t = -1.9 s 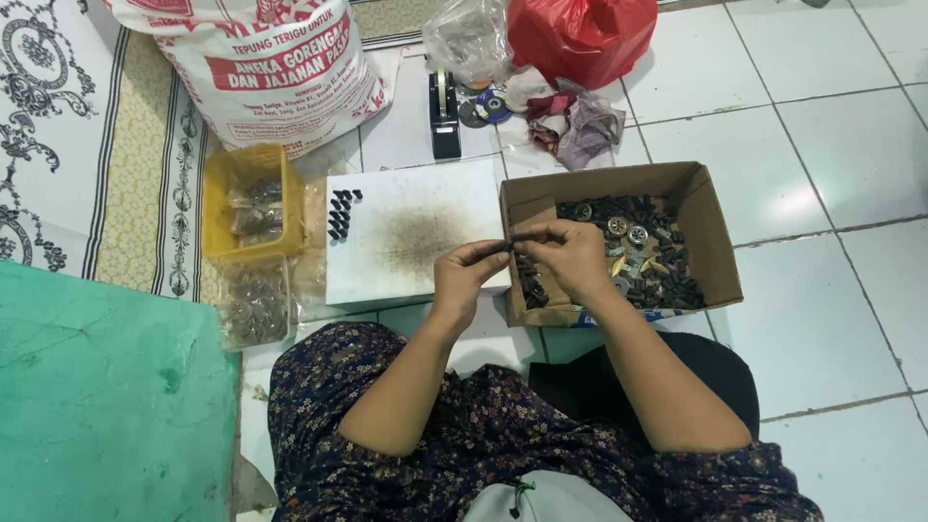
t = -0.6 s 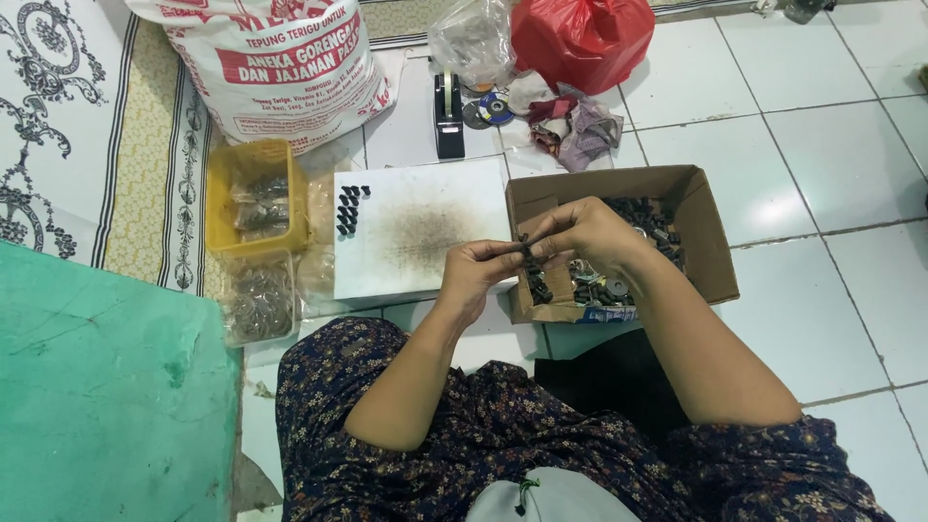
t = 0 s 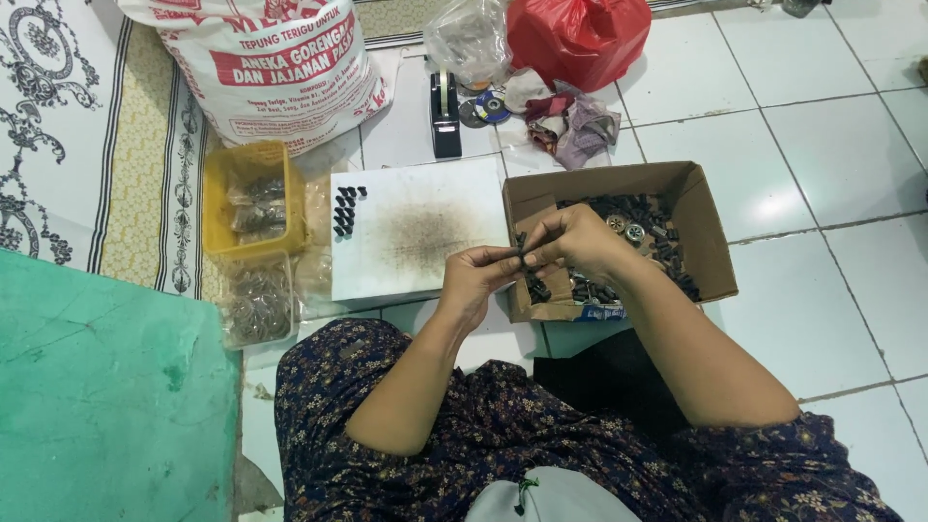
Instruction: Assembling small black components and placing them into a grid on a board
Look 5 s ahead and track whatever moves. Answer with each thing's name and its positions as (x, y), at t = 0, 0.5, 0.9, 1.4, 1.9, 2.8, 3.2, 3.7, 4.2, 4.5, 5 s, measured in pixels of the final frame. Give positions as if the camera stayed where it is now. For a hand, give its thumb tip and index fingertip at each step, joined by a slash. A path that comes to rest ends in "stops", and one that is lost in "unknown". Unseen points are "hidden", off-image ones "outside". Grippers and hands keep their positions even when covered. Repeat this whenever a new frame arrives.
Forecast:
small black plastic component: (521, 255) (509, 246) (485, 237) (385, 236) (369, 209) stops
left hand: (521, 262)/(516, 254) (508, 255)/(503, 245) (488, 246)/(482, 237) (385, 248)/(379, 238) (388, 240)/(378, 231) (388, 241)/(379, 229) (388, 238)/(381, 228) (501, 257)/(502, 237) (578, 260)/(582, 249) (571, 259)/(573, 255) (583, 258)/(577, 250)
right hand: (526, 263)/(526, 250) (514, 248)/(513, 240) (494, 238)/(492, 231) (396, 240)/(394, 228) (375, 211)/(375, 205) (381, 213)/(378, 204) (391, 214)/(392, 204) (568, 225)/(571, 214) (624, 272)/(625, 262) (612, 266)/(604, 254) (592, 272)/(592, 265)

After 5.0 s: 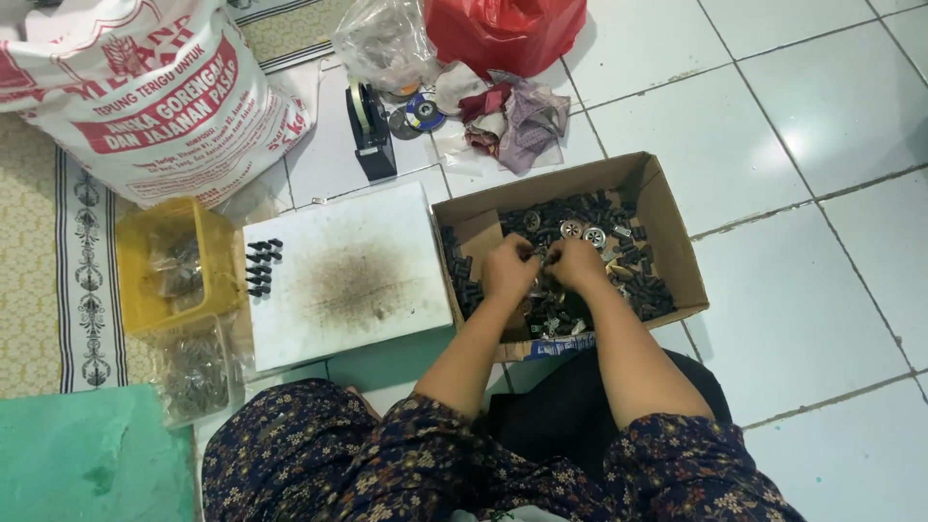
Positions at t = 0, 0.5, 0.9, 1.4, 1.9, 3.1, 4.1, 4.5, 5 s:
small black plastic component: (548, 257) (532, 247) (535, 256) (485, 278) (414, 326) (414, 319) (406, 311) (379, 305) (314, 301)
left hand: (533, 261)/(527, 251) (523, 257)/(520, 256) (521, 259)/(515, 258) (474, 281)/(476, 273) (411, 324)/(415, 317) (411, 320)/(412, 308) (402, 316)/(404, 303) (379, 311)/(382, 301) (309, 304)/(317, 298)
right hand: (551, 270)/(551, 261) (549, 253)/(555, 240) (546, 257)/(556, 242) (494, 287)/(491, 274) (420, 340)/(410, 332) (419, 328)/(416, 311) (409, 322)/(410, 310) (381, 313)/(381, 303) (318, 316)/(320, 296)

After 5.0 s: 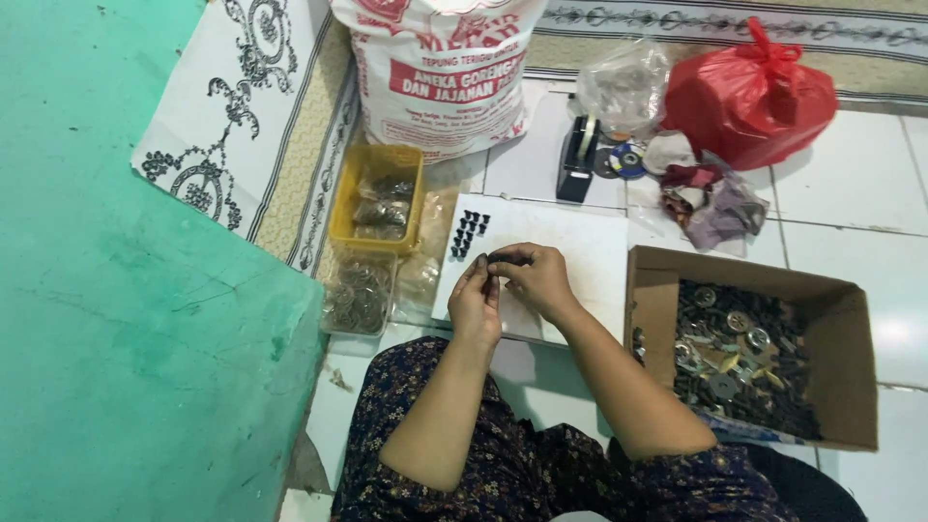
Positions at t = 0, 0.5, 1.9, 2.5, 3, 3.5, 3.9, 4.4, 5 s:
small black plastic component: (486, 260) (476, 232) stops
left hand: (480, 260)/(481, 258) (456, 255)/(461, 252) (501, 241)/(497, 238) (677, 330)/(678, 317) (696, 363)/(697, 352) (702, 346)/(706, 335) (708, 339)/(718, 313) (683, 321)/(680, 301) (686, 321)/(680, 302)
right hand: (492, 274)/(497, 258) (482, 242)/(484, 232) (513, 241)/(510, 230) (741, 336)/(748, 327) (734, 358)/(750, 362) (728, 346)/(736, 343) (716, 338)/(714, 334) (697, 338)/(697, 329) (678, 346)/(677, 336)

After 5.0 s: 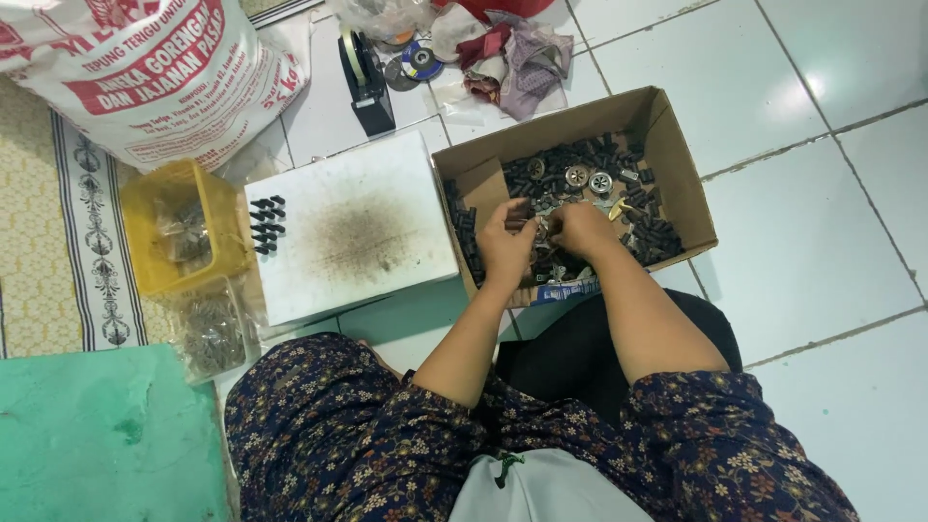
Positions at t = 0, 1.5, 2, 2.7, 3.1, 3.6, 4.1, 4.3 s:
small black plastic component: (551, 225) (382, 258) (405, 260) (411, 258) (403, 260) (385, 257) (272, 252) (285, 252)
left hand: (536, 219)/(525, 202) (409, 257)/(400, 242) (424, 265)/(416, 247) (430, 265)/(422, 248) (421, 263)/(416, 247) (405, 260)/(399, 247) (289, 260)/(281, 244) (241, 250)/(236, 241)
right hand: (558, 240)/(556, 230) (411, 248)/(406, 238) (437, 249)/(431, 237) (439, 249)/(441, 236) (425, 251)/(428, 239) (410, 247)/(412, 236) (307, 252)/(313, 230) (309, 257)/(310, 241)

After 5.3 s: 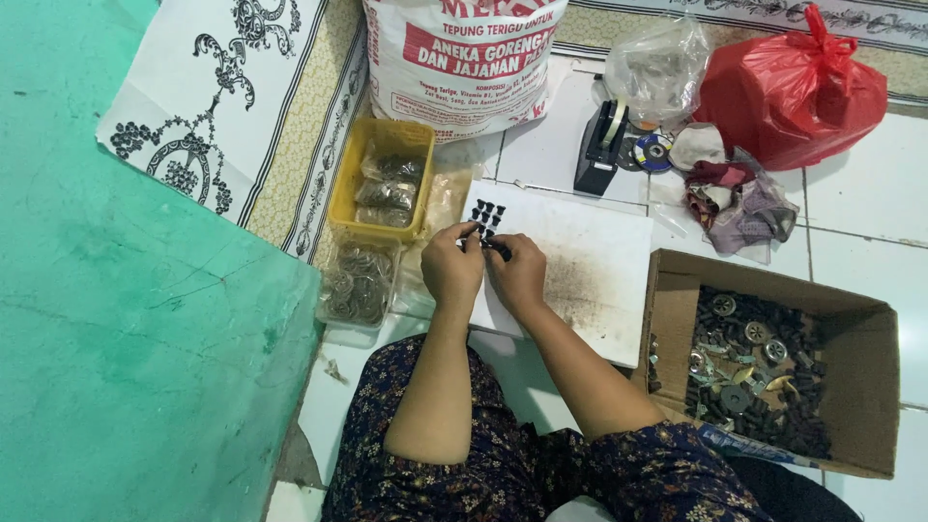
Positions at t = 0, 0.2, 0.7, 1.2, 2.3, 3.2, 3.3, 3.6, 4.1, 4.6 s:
left hand: (474, 238)/(473, 230) (478, 235)/(476, 225) (618, 322)/(629, 311) (719, 388)/(720, 379) (732, 375)/(748, 344) (700, 352)/(700, 337) stops
right hand: (490, 254)/(492, 244) (494, 255)/(496, 244) (667, 314)/(669, 298) (769, 395)/(770, 391) (750, 360)/(748, 350) (705, 340)/(701, 324) (704, 337)/(699, 327) (706, 340)/(700, 329) (701, 337)/(701, 327) (694, 333)/(696, 328)

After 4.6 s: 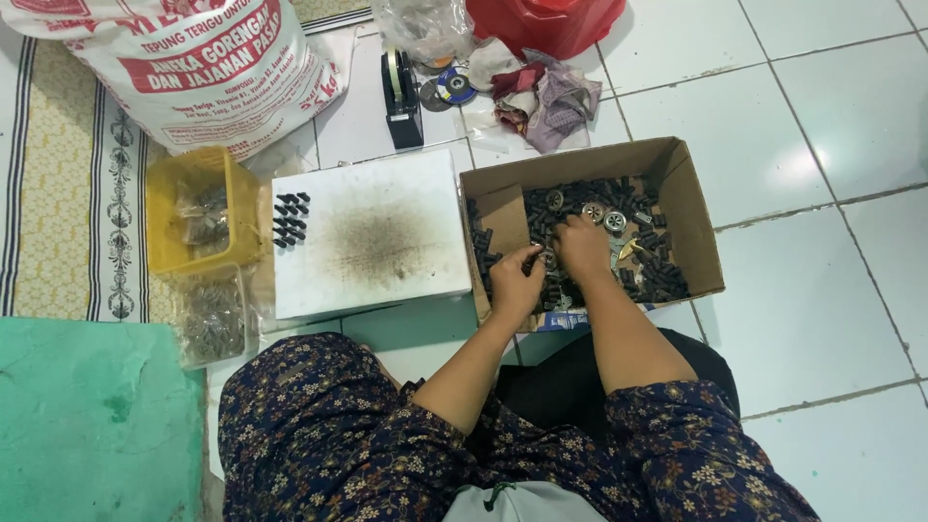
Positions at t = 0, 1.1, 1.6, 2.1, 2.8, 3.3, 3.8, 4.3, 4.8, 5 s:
small black plastic component: hidden (555, 224) (470, 251) (433, 268) (445, 275) (452, 279) (447, 276) (427, 268) (341, 238) (310, 239)
left hand: (538, 262)/(539, 249) (543, 256)/(529, 242) (458, 270)/(446, 252) (434, 285)/(424, 268) (439, 288)/(434, 271) (449, 293)/(443, 277) (441, 291)/(438, 274) (426, 280)/(421, 263) (337, 251)/(332, 238) (311, 252)/(306, 238)
right hand: (557, 241)/(560, 235) (554, 224)/(563, 221) (473, 256)/(474, 242) (444, 269)/(439, 259) (453, 284)/(452, 268) (456, 284)/(462, 274) (450, 284)/(456, 272) (425, 269)/(433, 263) (347, 250)/(355, 237) (310, 249)/(318, 234)

